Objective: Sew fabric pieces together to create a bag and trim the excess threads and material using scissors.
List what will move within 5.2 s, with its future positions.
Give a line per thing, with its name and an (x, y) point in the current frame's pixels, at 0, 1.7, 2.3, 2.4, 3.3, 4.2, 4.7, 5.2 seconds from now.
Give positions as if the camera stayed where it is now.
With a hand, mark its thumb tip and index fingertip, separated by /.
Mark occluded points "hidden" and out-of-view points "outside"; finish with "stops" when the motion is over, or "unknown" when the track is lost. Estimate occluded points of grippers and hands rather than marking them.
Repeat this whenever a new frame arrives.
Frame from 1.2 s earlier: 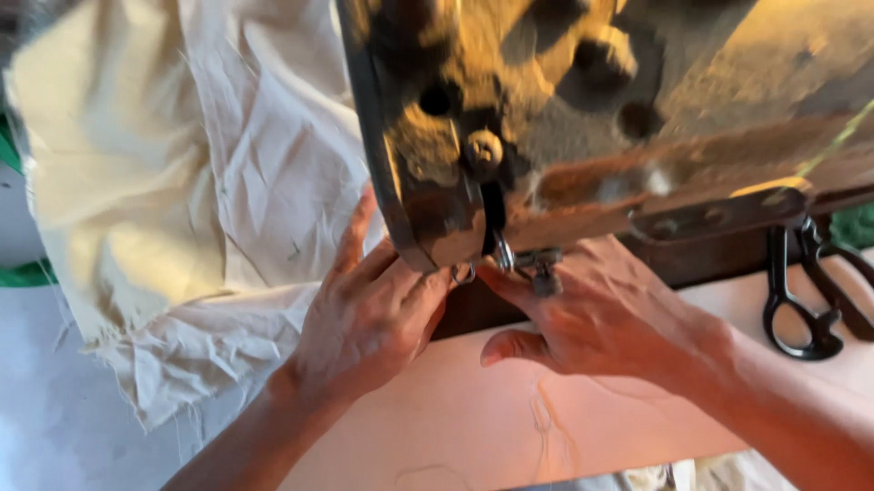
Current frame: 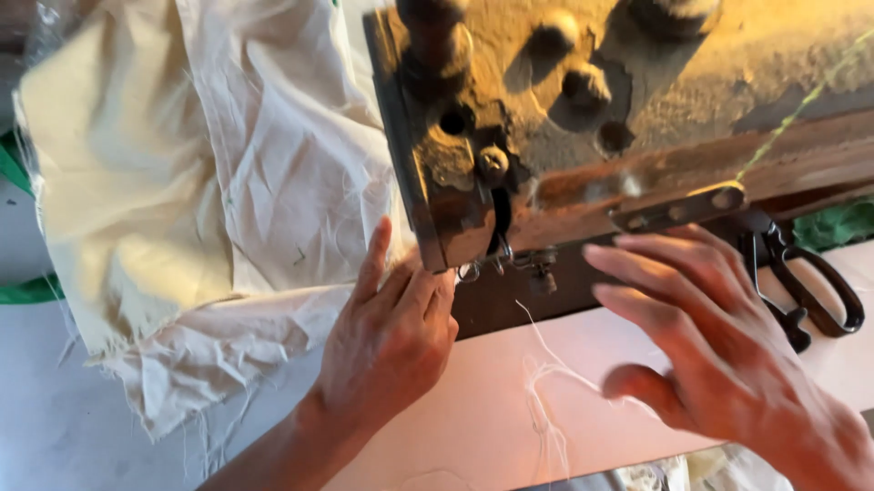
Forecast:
cream fabric bag with green handles: (218, 191) (246, 265) outside (292, 453) (284, 478) (295, 463) (305, 481) (314, 451)
left hand: (431, 295)/(449, 269) (253, 280)/(203, 222) (458, 371)/(424, 321) (484, 305)/(423, 272) (382, 281)/(378, 204) (389, 310)/(353, 282) (405, 266)/(407, 216) (430, 250)/(407, 237)
right hand: (603, 390)/(601, 290) (804, 447)/(802, 404) outside outside/(524, 490) outside outside outside outside

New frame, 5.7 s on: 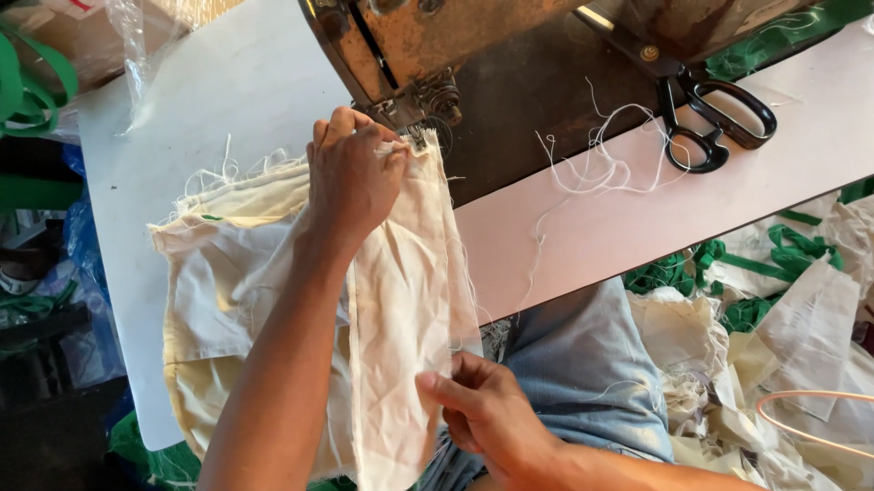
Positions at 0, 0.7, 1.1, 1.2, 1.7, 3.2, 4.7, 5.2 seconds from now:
cream fabric bag with green handles: (335, 314) (342, 302) (354, 326) (347, 322) (346, 312) (347, 317) (356, 328) (361, 326)
left hand: (391, 150)/(394, 143) (420, 155)/(396, 144) (408, 155)/(393, 152) (409, 156)/(394, 153) (396, 157)/(407, 164) (405, 165)/(413, 158) (485, 419)/(478, 428) (530, 437)/(509, 421)
right hand: (423, 376)/(446, 393) (449, 370)/(493, 386) (485, 388)/(527, 406) (485, 384)/(526, 403) (482, 387)/(519, 391) (490, 403)/(528, 412) (518, 396)/(510, 374) (517, 414)/(531, 382)

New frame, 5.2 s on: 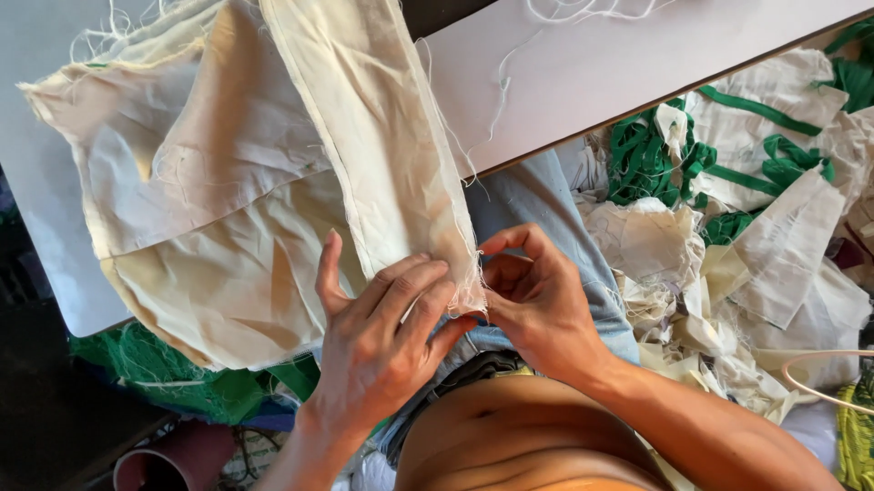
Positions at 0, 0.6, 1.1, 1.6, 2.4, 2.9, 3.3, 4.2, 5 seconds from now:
cream fabric bag with green handles: (273, 177) (232, 155) (239, 167) (234, 174) (230, 179) (236, 164) (223, 128) (204, 73) (193, 44)
left hand: (475, 305)/(452, 289) (345, 297)/(352, 318) (406, 296)/(414, 316) (385, 280)/(404, 309) (442, 211)/(421, 188) (360, 109)/(381, 79) (340, 71)/(364, 34) (358, 93)/(365, 29) (407, 128)/(373, 88)
right hand: (467, 289)/(485, 257) (470, 240)/(456, 114) (422, 215)/(418, 99) (436, 215)/(423, 113) (442, 216)/(445, 144) (444, 204)/(435, 120) (444, 163)/(432, 105) (411, 95)/(387, 15) (396, 79)/outside

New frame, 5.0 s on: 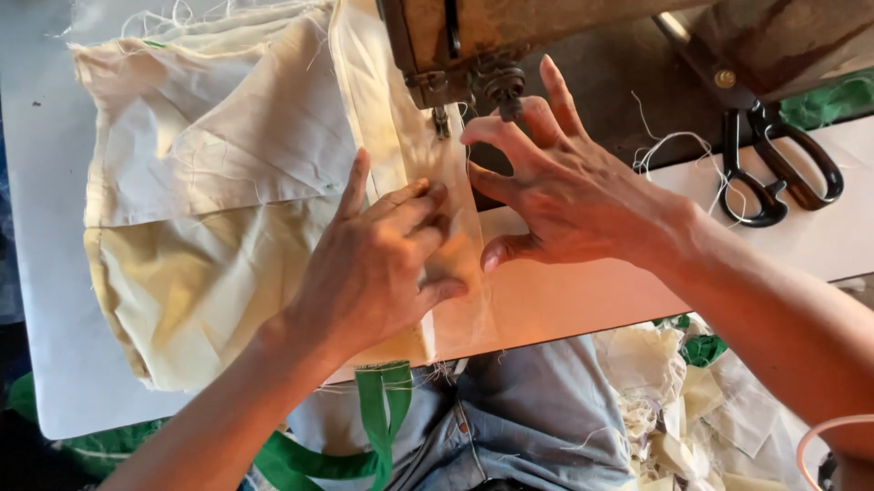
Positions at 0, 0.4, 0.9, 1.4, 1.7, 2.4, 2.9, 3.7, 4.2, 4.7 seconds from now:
left hand: (466, 294)/(438, 249) (443, 236)/(442, 184) (434, 221)/(434, 147) (469, 305)/(451, 220) (442, 345)/(446, 300) (437, 327)/(431, 303) (428, 312)/(432, 311) (464, 360)/(456, 304) (451, 309)/(454, 296) (453, 320)/(461, 305)
right hand: (475, 269)/(474, 177) (479, 264)/(478, 180) (485, 245)/(459, 160) (502, 327)/(486, 229) (520, 365)/(499, 252) (567, 339)/(620, 230) (495, 436)/(479, 306) (480, 327)/(490, 324) (479, 306)/(476, 299) (508, 298)/(491, 314)

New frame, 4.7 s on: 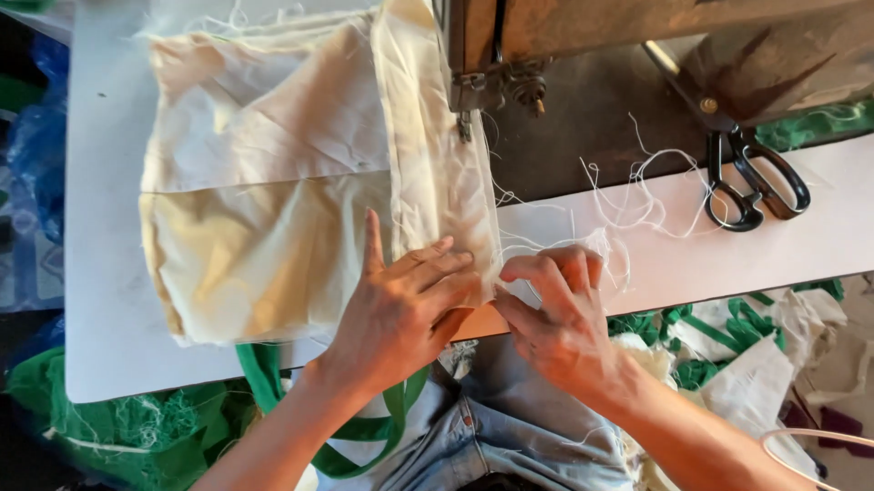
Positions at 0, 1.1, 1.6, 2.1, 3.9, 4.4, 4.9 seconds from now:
cream fabric bag with green handles: (321, 177) (335, 165) (312, 127) (307, 118) (302, 55) (294, 60) (284, 57)
left hand: (467, 304)/(475, 290) (460, 271)/(477, 208) (449, 223)/(467, 172) (458, 211)/(468, 185) (438, 176)/(457, 155) (435, 180)/(452, 153) (428, 165)/(449, 140)
right hand: (518, 283)/(502, 297) (512, 277)/(506, 301) (485, 226)/(494, 242) (477, 210)/(487, 222) (515, 222)/(496, 142) unknown

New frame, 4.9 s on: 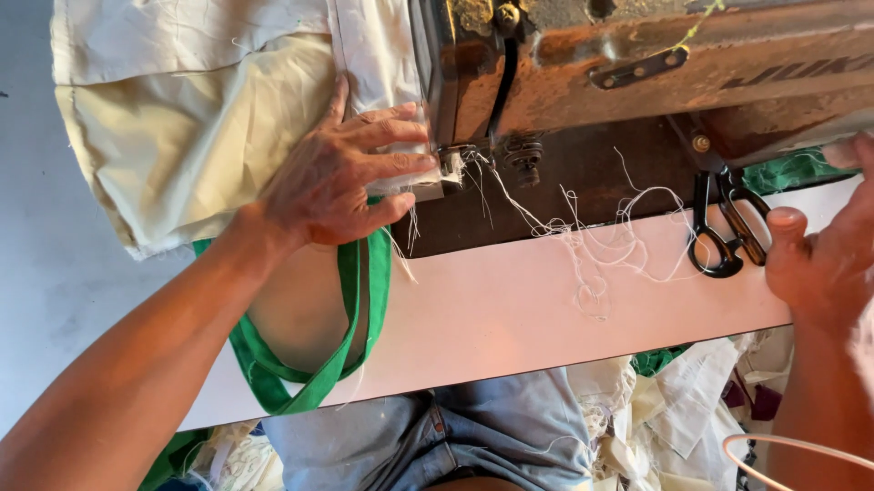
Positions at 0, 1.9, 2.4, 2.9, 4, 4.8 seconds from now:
cream fabric bag with green handles: (239, 75) (207, 100) (119, 126) (90, 188) (149, 298) (164, 292)
black-handled scissors: (713, 181) (713, 181) (713, 181) (713, 181) (705, 185) (482, 400)
left hand: (408, 198)/(432, 170) (427, 117)/(391, 56) (327, 113)/(286, 50) (267, 179)/(223, 113) (362, 321)/(301, 218) (382, 340)/(296, 224)

